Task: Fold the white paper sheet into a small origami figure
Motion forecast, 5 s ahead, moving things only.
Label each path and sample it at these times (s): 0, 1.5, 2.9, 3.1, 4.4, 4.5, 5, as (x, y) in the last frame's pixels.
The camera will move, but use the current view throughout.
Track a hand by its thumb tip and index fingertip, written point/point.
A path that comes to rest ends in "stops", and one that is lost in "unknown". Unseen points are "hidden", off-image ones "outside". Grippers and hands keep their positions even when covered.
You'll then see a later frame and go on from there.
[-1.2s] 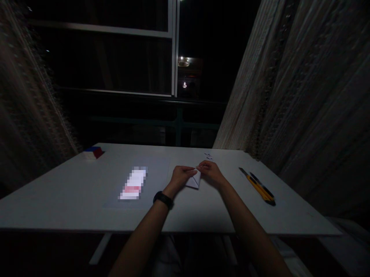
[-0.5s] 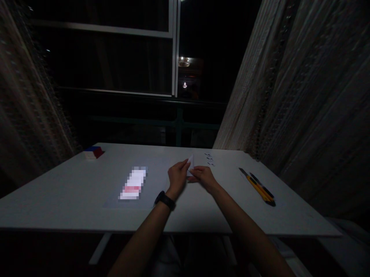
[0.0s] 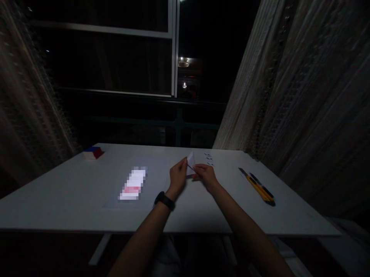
folded white paper: (191, 165) (190, 170) (209, 181) (209, 178) (188, 170) (187, 170) (185, 173)
left hand: (187, 162)/(189, 158) (189, 165)/(188, 167) (192, 175)/(194, 170) (189, 168)/(190, 165) (186, 163)/(185, 160) stops
right hand: (193, 167)/(193, 167) (196, 174)/(196, 163) (207, 176)/(203, 172) (207, 174)/(204, 169) (194, 170)/(190, 167) (192, 170)/(189, 168) (188, 172)/(186, 169)

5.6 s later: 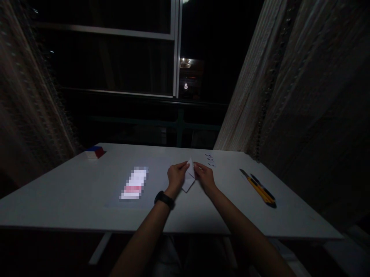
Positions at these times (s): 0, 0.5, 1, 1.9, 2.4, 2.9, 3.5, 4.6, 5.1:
folded white paper: (189, 176) (192, 179) (194, 180) (195, 181) (193, 181) (193, 182) (194, 181) (193, 176) (193, 176)
left hand: (189, 165)/(187, 162) (195, 169)/(196, 166) (196, 170)/(196, 166) (197, 170)/(197, 167) (195, 170)/(195, 167) stops
right hand: (195, 166)/(192, 164) (197, 165)/(197, 166) (199, 165)/(198, 165) (198, 167)/(200, 165) (197, 167)/(197, 166) (197, 168)/(197, 167) (199, 167)/(198, 167) (196, 165)/(196, 165) (196, 164)/(197, 164)

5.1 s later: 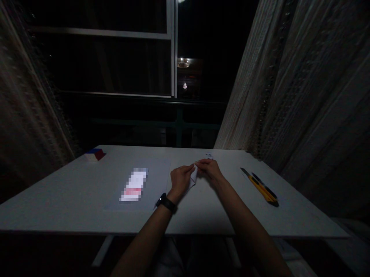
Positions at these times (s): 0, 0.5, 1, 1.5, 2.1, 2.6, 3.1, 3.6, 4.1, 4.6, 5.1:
left hand: (194, 169)/(195, 166) (194, 169)/(196, 166) (194, 168)/(194, 164) (193, 168)/(194, 165) (193, 168)/(194, 165) (191, 167)/(191, 164) (192, 168)/(192, 164) (189, 168)/(189, 165) (190, 168)/(189, 164) (188, 166)/(187, 162) (187, 165)/(186, 162)
right hand: (195, 164)/(197, 164) (195, 164)/(197, 164) (195, 163)/(196, 163) (194, 163)/(196, 163) (194, 163)/(196, 164) (194, 164)/(195, 165) (193, 165)/(195, 167) (191, 166)/(193, 170) (192, 166)/(193, 170) (190, 167)/(191, 172) (190, 169)/(192, 175)

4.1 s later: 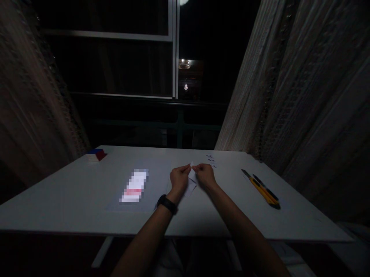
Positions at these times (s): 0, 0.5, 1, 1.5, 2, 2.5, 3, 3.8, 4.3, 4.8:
left hand: (190, 169)/(190, 165) (188, 166)/(188, 163) (188, 166)/(187, 163) (189, 163)/(191, 164) (188, 165)/(189, 161) (189, 165)/(189, 161) (188, 166)/(189, 162) (187, 164)/(187, 161) (184, 164)/(184, 161) (183, 163)/(183, 159)
right hand: (193, 167)/(193, 171) (191, 168)/(192, 173) (191, 170)/(193, 176) (194, 170)/(197, 175) (193, 168)/(195, 175) (193, 169)/(196, 177) (191, 171)/(196, 180) (190, 172)/(193, 180) stops

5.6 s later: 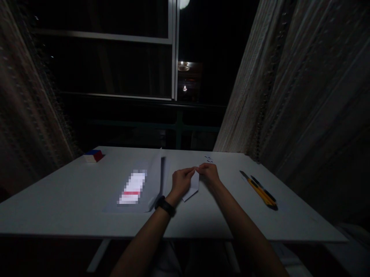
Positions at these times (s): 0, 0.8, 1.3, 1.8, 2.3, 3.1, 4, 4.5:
folded white paper: (193, 185) (193, 187) (194, 187) (193, 188) (192, 187) (191, 182) (187, 182) (186, 181)
left hand: (195, 171)/(196, 168) (196, 173)/(197, 174) (195, 174)/(196, 174) (195, 174)/(194, 177) (193, 172)/(191, 177) (189, 169)/(188, 172) (187, 165)/(185, 168) (186, 165)/(184, 168)

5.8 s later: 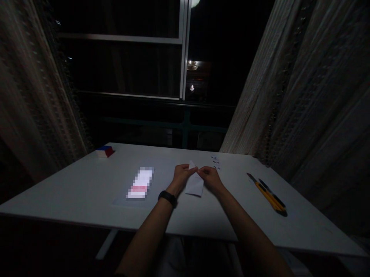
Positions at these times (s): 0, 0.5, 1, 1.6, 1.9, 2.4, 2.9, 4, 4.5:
folded white paper: (195, 182) (193, 182) (191, 175) (213, 191) (216, 196) (220, 196) (212, 187) (206, 174) (202, 175)
left hand: (197, 167)/(196, 168) (198, 169)/(194, 168) (193, 163)/(188, 164) (202, 177)/(199, 179) (204, 185)/(203, 186) (201, 186)/(200, 188) (205, 170)/(203, 172) (204, 170)/(201, 167) (201, 170)/(199, 169)
right hand: (196, 172)/(198, 175) (198, 174)/(198, 174) (202, 173)/(201, 175) (210, 181)/(212, 183) (213, 186)/(213, 187) (216, 186)/(216, 186) (210, 177)/(212, 179) (207, 171)/(206, 165) (206, 169)/(206, 172)

